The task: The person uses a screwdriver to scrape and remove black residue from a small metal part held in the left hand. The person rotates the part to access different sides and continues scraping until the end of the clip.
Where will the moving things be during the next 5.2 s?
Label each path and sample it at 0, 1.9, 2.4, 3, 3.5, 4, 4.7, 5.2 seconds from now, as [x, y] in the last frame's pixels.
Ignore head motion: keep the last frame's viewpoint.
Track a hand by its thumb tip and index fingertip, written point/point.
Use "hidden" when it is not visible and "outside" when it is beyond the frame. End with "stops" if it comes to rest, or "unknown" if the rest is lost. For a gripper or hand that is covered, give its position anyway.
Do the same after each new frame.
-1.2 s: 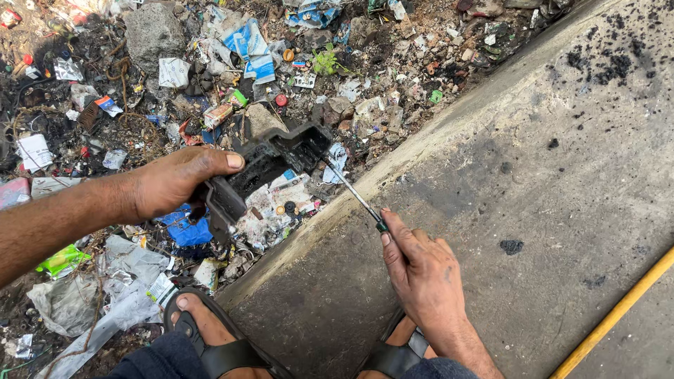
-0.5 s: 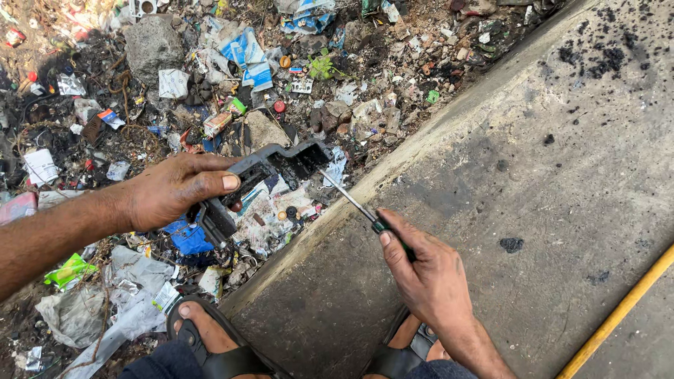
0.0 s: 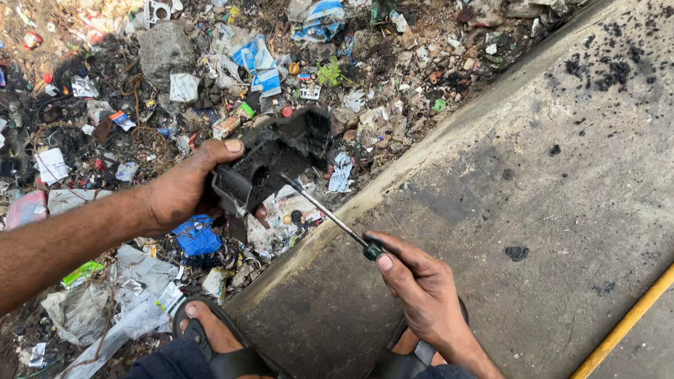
greasy black metal cover: [272, 158] outside outside outside outside outside outside outside
green-handled screwdriver: [356, 238] hidden hidden hidden hidden hidden outside outside
left hand: [236, 145]/[261, 192] outside unknown

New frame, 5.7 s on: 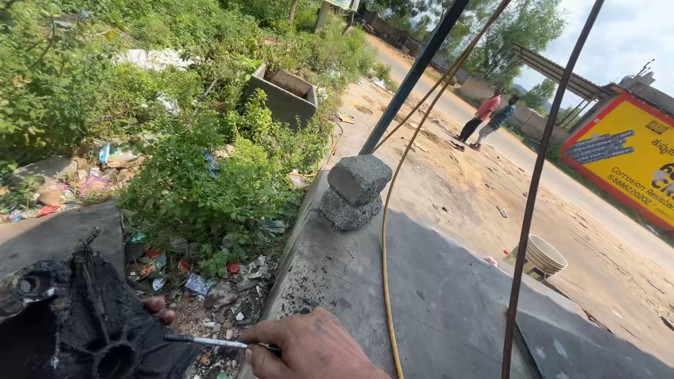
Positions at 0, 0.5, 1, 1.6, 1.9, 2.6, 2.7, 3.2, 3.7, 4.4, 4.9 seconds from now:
greasy black metal cover: [86, 326] [85, 325] [127, 342] [154, 350] [178, 355] [175, 349] [179, 345] [183, 338] [140, 319] [127, 347] [144, 347]
green-handled screwdriver: [240, 345] [240, 349] [265, 351] [259, 364] [258, 371] outside [318, 361] [263, 366] [248, 353] outside [252, 364]
left hand: [101, 281]/[174, 285] [59, 292]/[150, 268] outside/[161, 286] [52, 375]/[184, 296] [101, 349]/[201, 304] [123, 333]/[186, 310] [132, 334]/[197, 314] [162, 304]/[180, 313] [113, 321]/[137, 313] outside/[125, 307] outside/[155, 301]
right hand: [254, 352]/[249, 339] [250, 360]/[248, 355] [274, 354]/[265, 341] [266, 377]/[254, 361] outside/[255, 369] outside outside [245, 377]/outside [235, 377]/[225, 353] outside outside/[228, 377]

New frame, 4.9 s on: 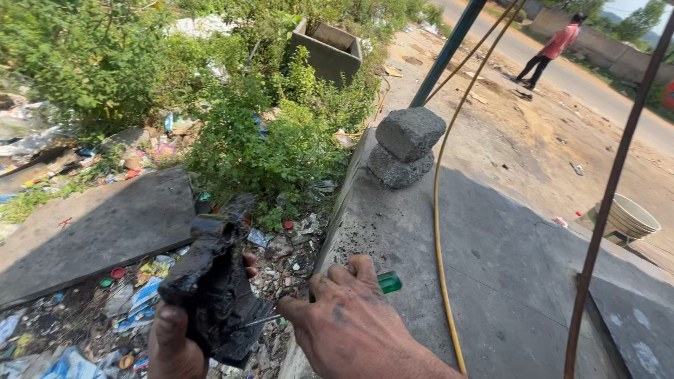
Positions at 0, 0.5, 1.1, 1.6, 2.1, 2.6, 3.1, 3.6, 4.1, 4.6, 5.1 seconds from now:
greasy black metal cover: [216, 284] [218, 285] [258, 303] [254, 300] [255, 297] [244, 294] [252, 287] [220, 272] [231, 267] [223, 266] [249, 284]
green-handled screwdriver: [311, 304] [323, 294] [325, 311] [333, 310] [340, 310] [338, 318] [343, 300] [318, 320] [319, 290] [295, 322] [313, 346]
left hand: [164, 315]/[221, 246] [152, 309]/[237, 241] [187, 347]/[268, 260] [176, 330]/[271, 281] [179, 327]/[274, 279] [164, 335]/[268, 270] [172, 331]/[255, 259] [153, 342]/[218, 234] [168, 342]/[227, 231] [158, 358]/[213, 235] [197, 325]/[240, 255]
right hand: [295, 323]/[289, 314] [325, 307]/[314, 294] [320, 335]/[302, 321] [335, 328]/[320, 312] [338, 330]/[326, 316] [339, 334]/[328, 324] [337, 311]/[331, 301] [326, 327]/[311, 315] [321, 298]/[317, 284] [301, 329]/[291, 313] [317, 349]/[303, 350]

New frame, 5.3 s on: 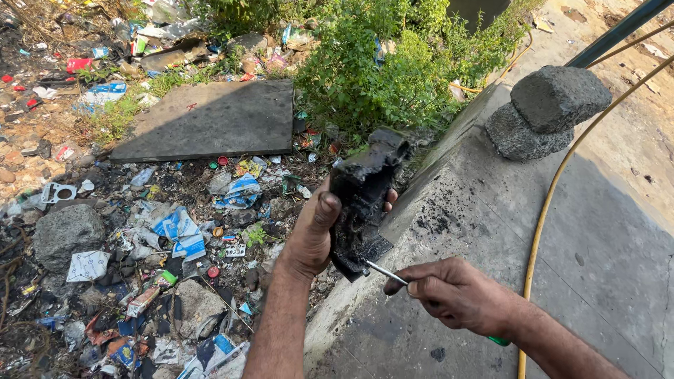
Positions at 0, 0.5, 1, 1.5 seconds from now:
greasy black metal cover: [363, 200] [298, 188] [275, 209] [268, 204]
green-handled screwdriver: [413, 287] [425, 249] [387, 314] [371, 285]
left hand: [327, 209]/[376, 174] [262, 177]/[312, 167] [223, 205]/[281, 172] [217, 202]/[281, 173]
right hand: [412, 286]/[389, 288] [431, 259]/[426, 272] [379, 321]/[386, 309] [369, 292]/[377, 297]

